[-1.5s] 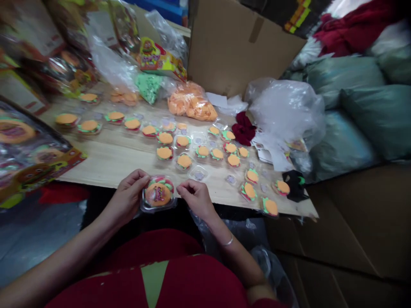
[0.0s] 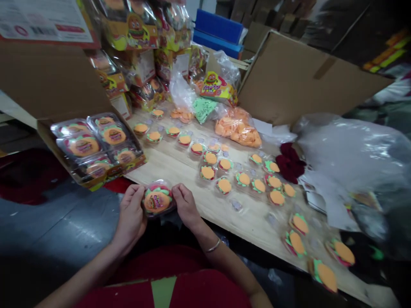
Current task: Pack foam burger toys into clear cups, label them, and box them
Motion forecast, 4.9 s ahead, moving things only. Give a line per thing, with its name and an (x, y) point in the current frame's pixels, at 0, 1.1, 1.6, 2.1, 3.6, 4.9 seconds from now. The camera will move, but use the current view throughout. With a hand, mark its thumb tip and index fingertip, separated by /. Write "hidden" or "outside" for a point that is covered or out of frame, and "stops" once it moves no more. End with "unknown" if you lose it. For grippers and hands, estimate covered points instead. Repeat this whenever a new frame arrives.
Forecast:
toy burger in clear clamshell cup: (157, 199) hidden hidden (233, 215) (204, 205) (92, 166)
right hand: (173, 187)/(173, 197) (404, 266)/(401, 265) (386, 270)/(383, 270) (324, 231)/(316, 233) (220, 205)/(218, 211) (160, 185)/(158, 189)

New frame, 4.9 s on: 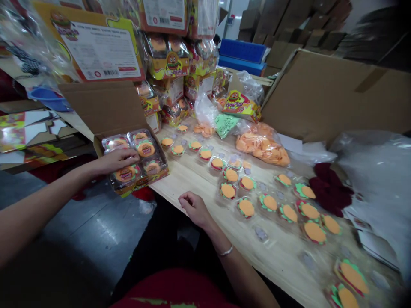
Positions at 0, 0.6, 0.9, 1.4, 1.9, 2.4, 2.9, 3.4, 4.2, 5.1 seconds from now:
toy burger in clear clamshell cup: (178, 150) (177, 150) (182, 162) (193, 201) (203, 233) (202, 259) (200, 271) (198, 262) (198, 266) (195, 290)
left hand: (138, 160)/(137, 159) (163, 171)/(164, 171) (178, 165)/(183, 165) (189, 192)/(193, 191) (205, 232)/(203, 217) (210, 248)/(208, 240) (192, 237)/(205, 248) (197, 251)/(199, 238) (201, 248)/(201, 245) (209, 266)/(199, 270)
right hand: (181, 199)/(179, 202) (177, 156)/(175, 153) (189, 170)/(182, 164) (191, 218)/(201, 192) (200, 237)/(216, 199) (206, 244)/(221, 211) (213, 303)/(206, 276) (215, 262)/(207, 247) (214, 258)/(212, 258) (205, 268)/(205, 265)

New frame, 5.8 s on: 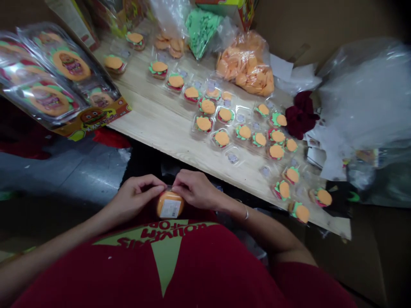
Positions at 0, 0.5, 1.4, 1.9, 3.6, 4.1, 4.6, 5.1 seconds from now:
toy burger in clear clamshell cup: (170, 205) (182, 204) (192, 191) (196, 190) hidden hidden (235, 189) (217, 185)
left hand: (167, 188)/(166, 190) (176, 191)/(179, 192) (187, 195)/(199, 180) (205, 180)/(204, 183) unknown
right hand: (174, 189)/(177, 193) (190, 185)/(187, 188) (189, 180)/(188, 183) (205, 185)/(204, 187) (374, 207)/(371, 207) (363, 208)/(355, 206) (334, 191)/(321, 194) (229, 174)/(233, 173)

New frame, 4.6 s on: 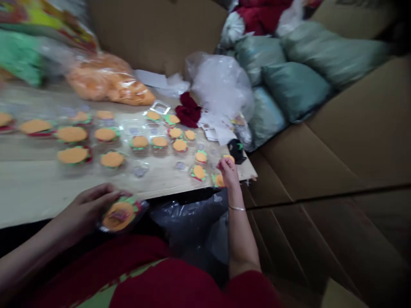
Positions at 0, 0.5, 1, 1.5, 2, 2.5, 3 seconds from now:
toy burger in clear clamshell cup: (121, 215) (85, 229) (20, 265) outside hidden outside outside
left hand: (125, 194)/(118, 201) (90, 204)/(84, 213) (9, 231)/(16, 240) outside unknown
right hand: (216, 158)/(215, 164) (105, 204)/(114, 199) (41, 229)/(46, 234) outside unknown

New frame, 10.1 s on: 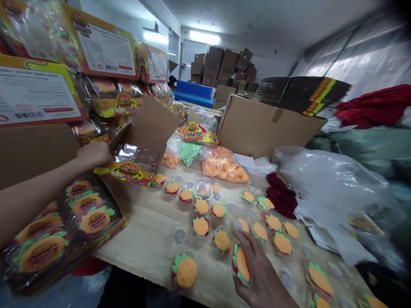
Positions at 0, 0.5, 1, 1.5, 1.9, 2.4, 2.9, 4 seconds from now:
toy burger in clear clamshell cup: (241, 263) (232, 260) (182, 297) outside outside outside outside outside
right hand: (243, 276)/(235, 233) (233, 262)/(222, 237) (171, 306)/(160, 268) outside/(185, 302) outside outside outside outside

